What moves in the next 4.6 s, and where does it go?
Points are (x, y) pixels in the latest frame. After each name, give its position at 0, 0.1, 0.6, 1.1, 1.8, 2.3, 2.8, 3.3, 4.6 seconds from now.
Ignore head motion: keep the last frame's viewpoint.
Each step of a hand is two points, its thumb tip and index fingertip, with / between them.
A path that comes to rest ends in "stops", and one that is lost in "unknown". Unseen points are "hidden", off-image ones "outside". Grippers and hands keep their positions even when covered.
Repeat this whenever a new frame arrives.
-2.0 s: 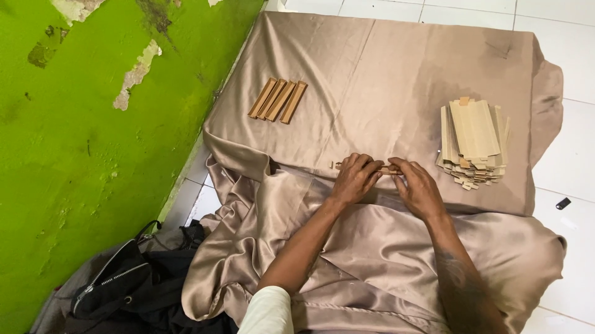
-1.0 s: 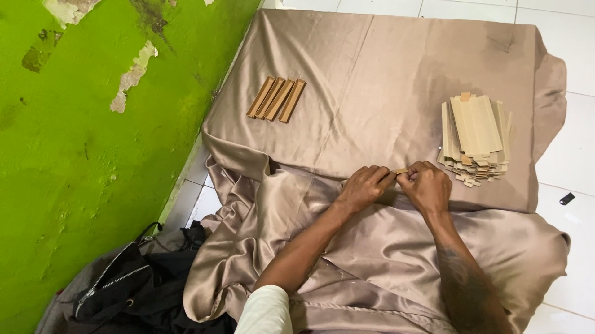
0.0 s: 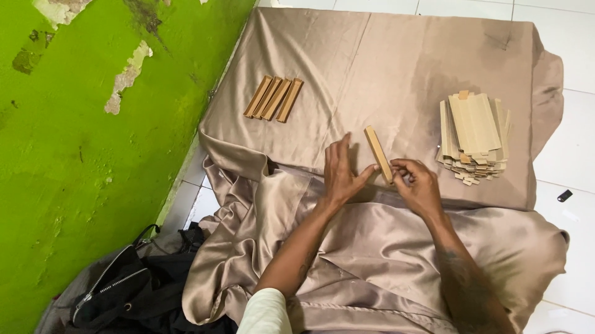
narrow folded brown cardboard box: (378, 154) (375, 160) (373, 166) (372, 166) (371, 174) (372, 175) (375, 175) stops
left hand: (374, 167)/(347, 135) (376, 171)/(363, 140) (378, 174)/(375, 160) (379, 173)/(379, 161) (386, 181)/(386, 171) (386, 185)/(389, 172) (387, 184)/(388, 170) (360, 170)/(360, 160) (355, 173)/(353, 163)
right hand: (394, 172)/(394, 160) (395, 174)/(395, 161) (392, 176)/(392, 165) (394, 177)/(391, 169) (396, 173)/(406, 171) (392, 178)/(405, 183) (396, 175)/(403, 167) (395, 179)/(400, 166) (391, 177)/(393, 170)

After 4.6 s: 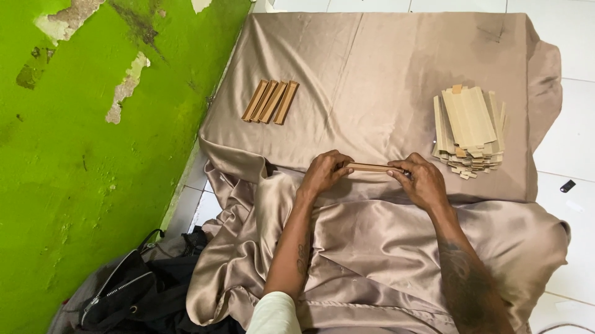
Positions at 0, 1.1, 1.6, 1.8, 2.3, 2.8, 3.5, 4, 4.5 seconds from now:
narrow folded brown cardboard box: (374, 168) (262, 96) stops
tan cardboard box blank: (469, 117) (469, 117) (471, 115) (473, 119) (504, 93) (382, 149) (380, 149) (377, 149) (375, 147)
left hand: (352, 170)/(350, 161) (290, 118)/(281, 104) (335, 132)/(336, 127) (333, 133)/(333, 130) (341, 136)/(341, 115) (351, 152)/(354, 146) (348, 155)/(351, 146) (341, 150)/(350, 143) (343, 161)/(348, 153)
right hand: (388, 173)/(390, 166) (394, 167)/(397, 158) (458, 132)/(463, 137) (466, 134)/(470, 143) (492, 128)/(493, 132) (395, 169)/(401, 157) (411, 170)/(413, 159) (406, 175)/(409, 159) (398, 167)/(398, 158)

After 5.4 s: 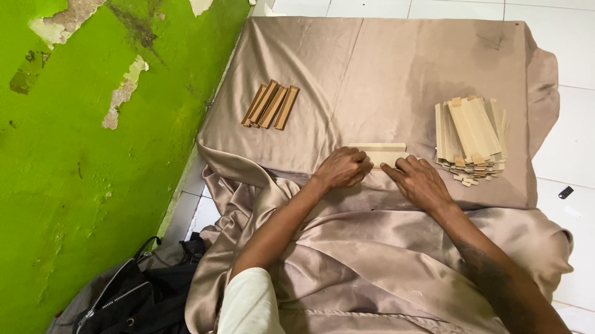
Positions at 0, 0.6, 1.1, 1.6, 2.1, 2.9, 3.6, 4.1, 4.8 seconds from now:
left hand: (363, 171)/(366, 165) (364, 172)/(366, 160) (362, 165)/(365, 158) (359, 162)/(362, 159) (360, 158)/(354, 155) (367, 161)/(349, 158) (359, 155)/(364, 154) (356, 161)/(361, 158) (360, 160)/(363, 159)
right hand: (397, 179)/(383, 165) (398, 175)/(395, 163) (396, 170)/(397, 161) (399, 167)/(400, 164) (397, 162)/(405, 159) (397, 176)/(389, 161) (388, 179)/(387, 166) (394, 173)/(390, 162) (398, 170)/(391, 162)

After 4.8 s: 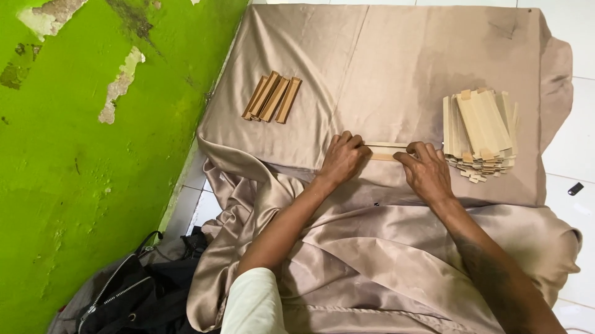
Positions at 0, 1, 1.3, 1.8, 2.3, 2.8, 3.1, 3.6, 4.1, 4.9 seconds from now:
tan cardboard box blank: (382, 152) (384, 154) (384, 156) (384, 159) (380, 161) (375, 165) (377, 166) (378, 166) (380, 166) (383, 159)
left hand: (364, 155)/(367, 154) (372, 159)/(371, 154) (372, 158)/(371, 154) (377, 164)/(374, 157) (367, 160)/(366, 155) (358, 164)/(361, 161) (361, 168)/(361, 166) (361, 169)/(363, 165) (375, 170)/(369, 167) (358, 164)/(365, 154)
right hand: (403, 165)/(396, 157) (398, 166)/(397, 156) (400, 165)/(398, 157) (402, 164)/(396, 158) (396, 171)/(389, 163) (390, 171)/(387, 167) (394, 175)/(384, 166) (393, 169)/(388, 153) (399, 169)/(389, 161) (404, 165)/(405, 150)

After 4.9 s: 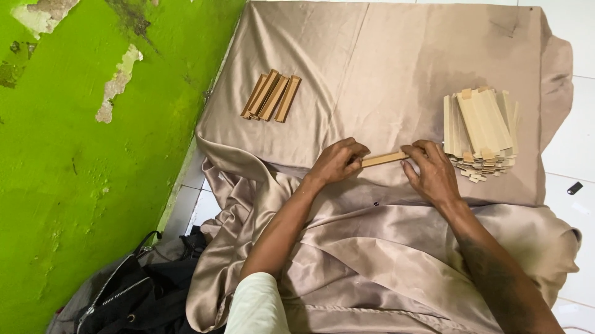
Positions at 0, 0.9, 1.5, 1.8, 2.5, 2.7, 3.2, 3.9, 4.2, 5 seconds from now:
left hand: (358, 163)/(365, 153) (373, 171)/(374, 164) (375, 168)/(374, 163) (376, 168)/(376, 164) (375, 170)/(375, 166) (375, 169)/(375, 166) (377, 167)/(382, 159) (377, 170)/(386, 155) (380, 171)/(388, 161) (382, 173)/(384, 161)

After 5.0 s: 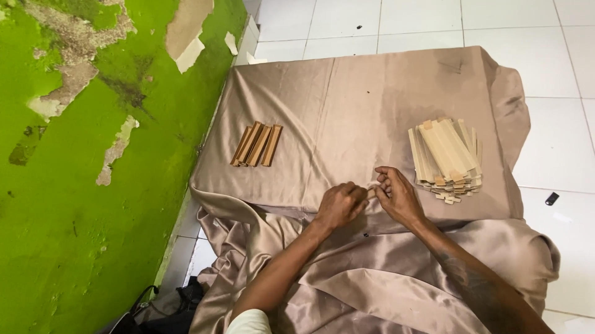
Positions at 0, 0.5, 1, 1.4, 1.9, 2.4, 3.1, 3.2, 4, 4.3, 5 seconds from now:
tan cardboard box blank: (359, 195) (356, 193) (354, 183) (360, 185) (359, 186) (359, 186) (357, 187) (357, 190) (356, 183) (358, 188) (366, 196)
left hand: (364, 203)/(364, 192) (351, 185)/(334, 161) (348, 185)/(344, 178) (356, 193)/(359, 186) (358, 193)/(352, 188) (359, 193)/(352, 187) (359, 195)/(355, 187) (362, 196)/(360, 185) (355, 188)/(351, 181) (360, 193)/(356, 185) (369, 203)/(367, 193)
right hand: (375, 188)/(379, 169) (362, 209)/(357, 189) (378, 190)/(383, 181) (378, 189)/(375, 185) (376, 191)/(379, 188) (376, 191)/(380, 181) (375, 194)/(371, 187) (371, 196)/(368, 190) (381, 187)/(382, 178) (381, 186)/(382, 179) (385, 196)/(387, 180)

